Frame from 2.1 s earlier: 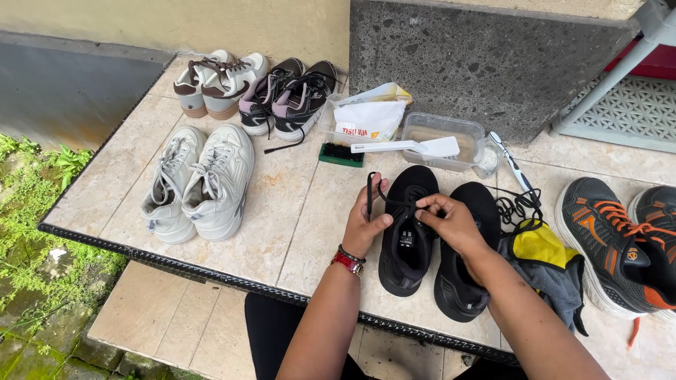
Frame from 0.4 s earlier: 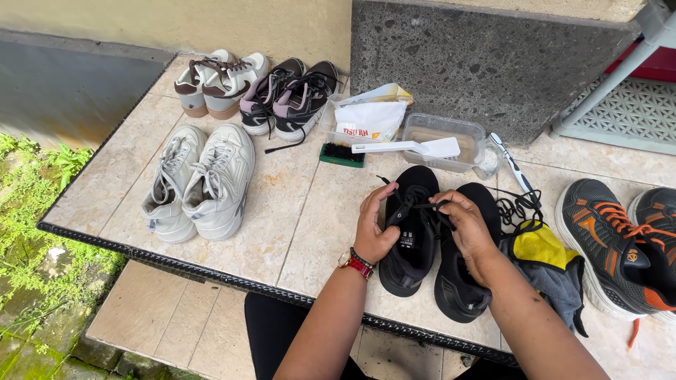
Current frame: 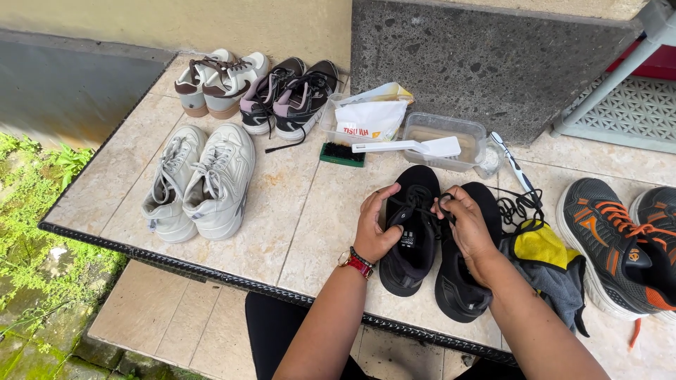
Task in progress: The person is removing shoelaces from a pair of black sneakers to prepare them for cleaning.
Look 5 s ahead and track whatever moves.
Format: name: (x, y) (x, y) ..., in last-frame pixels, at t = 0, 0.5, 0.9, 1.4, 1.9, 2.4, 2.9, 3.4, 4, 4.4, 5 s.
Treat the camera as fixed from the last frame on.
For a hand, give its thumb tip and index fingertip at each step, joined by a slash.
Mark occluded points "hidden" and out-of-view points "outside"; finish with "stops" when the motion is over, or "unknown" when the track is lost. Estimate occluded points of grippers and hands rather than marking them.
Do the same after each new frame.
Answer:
black shoelace: (416, 204) (413, 204) (411, 204) (412, 203) (412, 204) (412, 203) (412, 203) (427, 203) (425, 201) (431, 201) (434, 201)
left hand: (397, 230)/(396, 184) (397, 229)/(382, 176) (398, 232)/(384, 177) (403, 229)/(390, 181) (398, 225)/(393, 196) (397, 222)/(399, 201) (396, 222)/(398, 202) (395, 221)/(406, 201) (392, 220)/(406, 201) (405, 219)/(419, 199) (428, 208)/(426, 206)
right hand: (441, 202)/(443, 207) (424, 210)/(419, 204) (417, 214)/(416, 208) (422, 209)/(416, 204) (420, 213)/(416, 207) (423, 212)/(416, 207) (422, 211)/(418, 208) (451, 204)/(448, 182) (429, 228)/(429, 188) (437, 224)/(435, 186) (436, 220)/(437, 182)

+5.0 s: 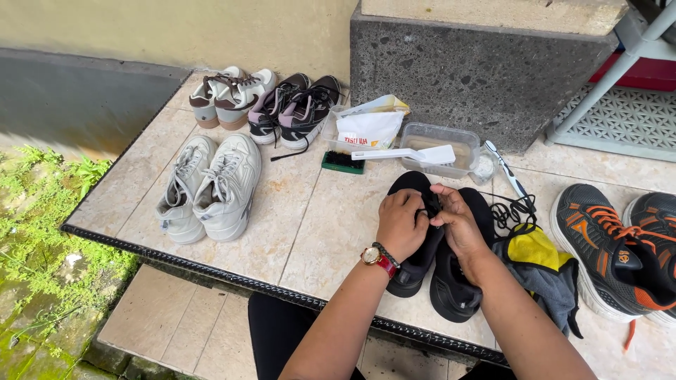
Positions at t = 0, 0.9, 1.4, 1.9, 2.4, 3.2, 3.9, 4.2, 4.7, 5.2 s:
black sneaker: (415, 237) (417, 236) (416, 237) (412, 234) (409, 234) (408, 233) (408, 232) (409, 232) (406, 234) (402, 231)
black shoelace: (430, 206) (431, 206) (433, 207) (429, 210) (426, 210) (424, 210) (419, 206) (421, 204) (412, 206) (398, 204)
left hand: (423, 212)/(421, 211) (424, 221)/(421, 210) (423, 217)/(423, 220) (411, 219)/(407, 220) (408, 217)/(408, 216) (407, 217)/(406, 216) (410, 208)/(406, 214) (415, 212)/(414, 218) (393, 205)/(398, 210) (375, 197)/(379, 201)
right hand: (432, 225)/(432, 188) (433, 225)/(432, 189) (434, 225)/(435, 189) (439, 199)/(439, 198) (441, 196)/(438, 199) (433, 207)/(433, 208) (423, 206)/(419, 207) (432, 201)/(433, 189) (422, 212)/(423, 207) (411, 220)/(414, 207)

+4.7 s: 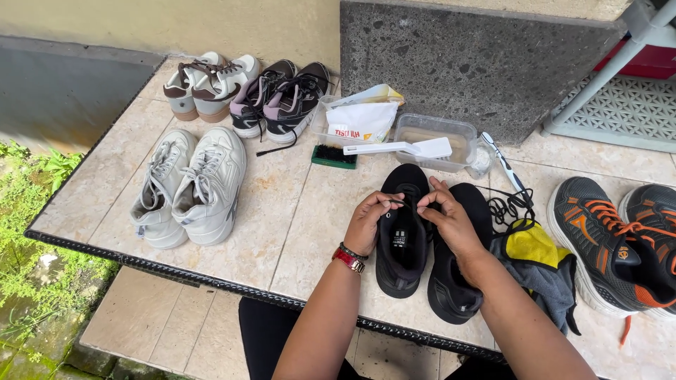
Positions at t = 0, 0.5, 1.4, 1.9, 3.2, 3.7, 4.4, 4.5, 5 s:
black shoelace: (408, 203) (392, 200) (389, 206) (390, 210) (409, 208) (421, 212) (423, 209) (426, 206) (428, 206)
left hand: (388, 203)/(393, 208) (368, 193)/(373, 198) (383, 214)/(365, 208) (377, 216)/(363, 211) (400, 210)/(400, 207) (396, 208)/(392, 205) (396, 206)/(388, 201) stops
right hand: (418, 209)/(418, 204) (407, 218)/(409, 204) (425, 218)/(410, 202) (417, 222)/(406, 212) (421, 221)/(419, 203) (433, 207)/(427, 202) (441, 203)/(442, 181) (450, 191)/(451, 173) (490, 168)/(486, 166)

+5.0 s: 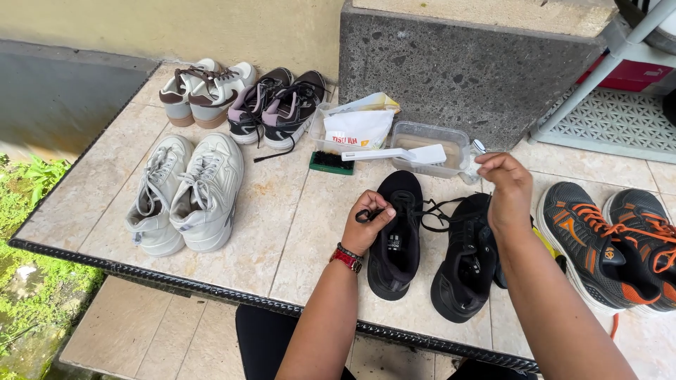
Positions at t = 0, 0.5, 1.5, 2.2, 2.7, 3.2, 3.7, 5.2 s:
black shoelace: (427, 210) (407, 210) (407, 208) (402, 207) (399, 206) (396, 207) (405, 207) (405, 206)
left hand: (395, 210)/(384, 205) (388, 207)/(377, 202) (397, 220)/(404, 213) (383, 202)/(385, 209) (354, 191)/(362, 196) (340, 190)/(348, 194) (400, 212)/(399, 210) (385, 208)/(384, 216)
right hand: (485, 173)/(482, 171) (417, 208)/(416, 208) (415, 209)/(415, 205) (416, 208)/(416, 207) (417, 209)/(416, 207) (419, 206)/(420, 202) (419, 214)/(418, 214) (413, 217)/(414, 214)

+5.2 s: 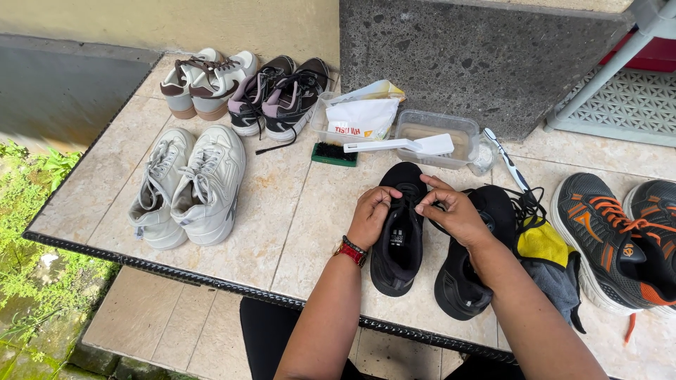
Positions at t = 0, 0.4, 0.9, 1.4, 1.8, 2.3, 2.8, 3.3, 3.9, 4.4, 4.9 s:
left hand: (388, 202)/(387, 210) (387, 200)/(386, 209) (387, 199)/(384, 209) (387, 200)/(386, 208) (391, 201)/(388, 209) (379, 196)/(381, 204) (397, 218)/(391, 202) (376, 201)/(372, 197) (393, 219)/(386, 215) (399, 220)/(388, 221) (399, 217)/(391, 220)
right hand: (417, 211)/(419, 207) (418, 211)/(418, 207) (416, 211)/(419, 205) (415, 209)/(416, 198) (417, 209)/(409, 201) (418, 205)/(415, 202) (415, 208)/(418, 204) (427, 205)/(423, 193) (414, 204)/(412, 186) (406, 214)/(404, 195) (412, 219)/(410, 200)

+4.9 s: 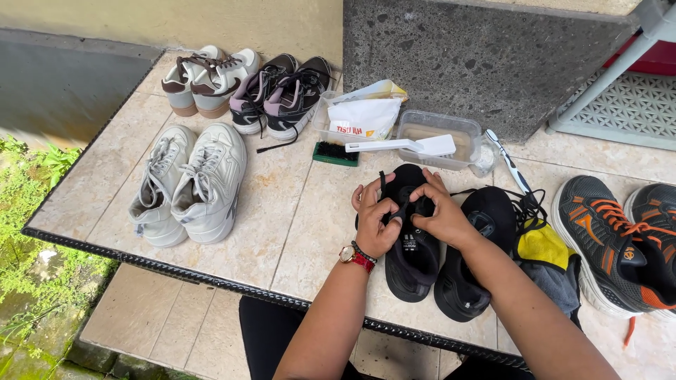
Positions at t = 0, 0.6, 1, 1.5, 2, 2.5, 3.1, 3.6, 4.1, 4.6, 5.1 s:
left hand: (400, 218)/(391, 220) (403, 217)/(393, 215) (405, 203)/(403, 202) (405, 210)/(385, 204) (408, 224)/(393, 212) (406, 223)/(390, 211) (406, 224)/(390, 210) (401, 219)/(387, 206) (407, 222)/(401, 201) (418, 232)/(403, 199) (416, 229)/(401, 199)
right hand: (413, 220)/(411, 201) (416, 217)/(411, 203) (412, 212)/(416, 207) (419, 196)/(416, 199) (409, 212)/(412, 204) (416, 205)/(415, 203) (411, 211)/(410, 205) (447, 192)/(449, 194) (410, 211)/(414, 198) (412, 207)/(413, 202) (415, 204)/(415, 197)

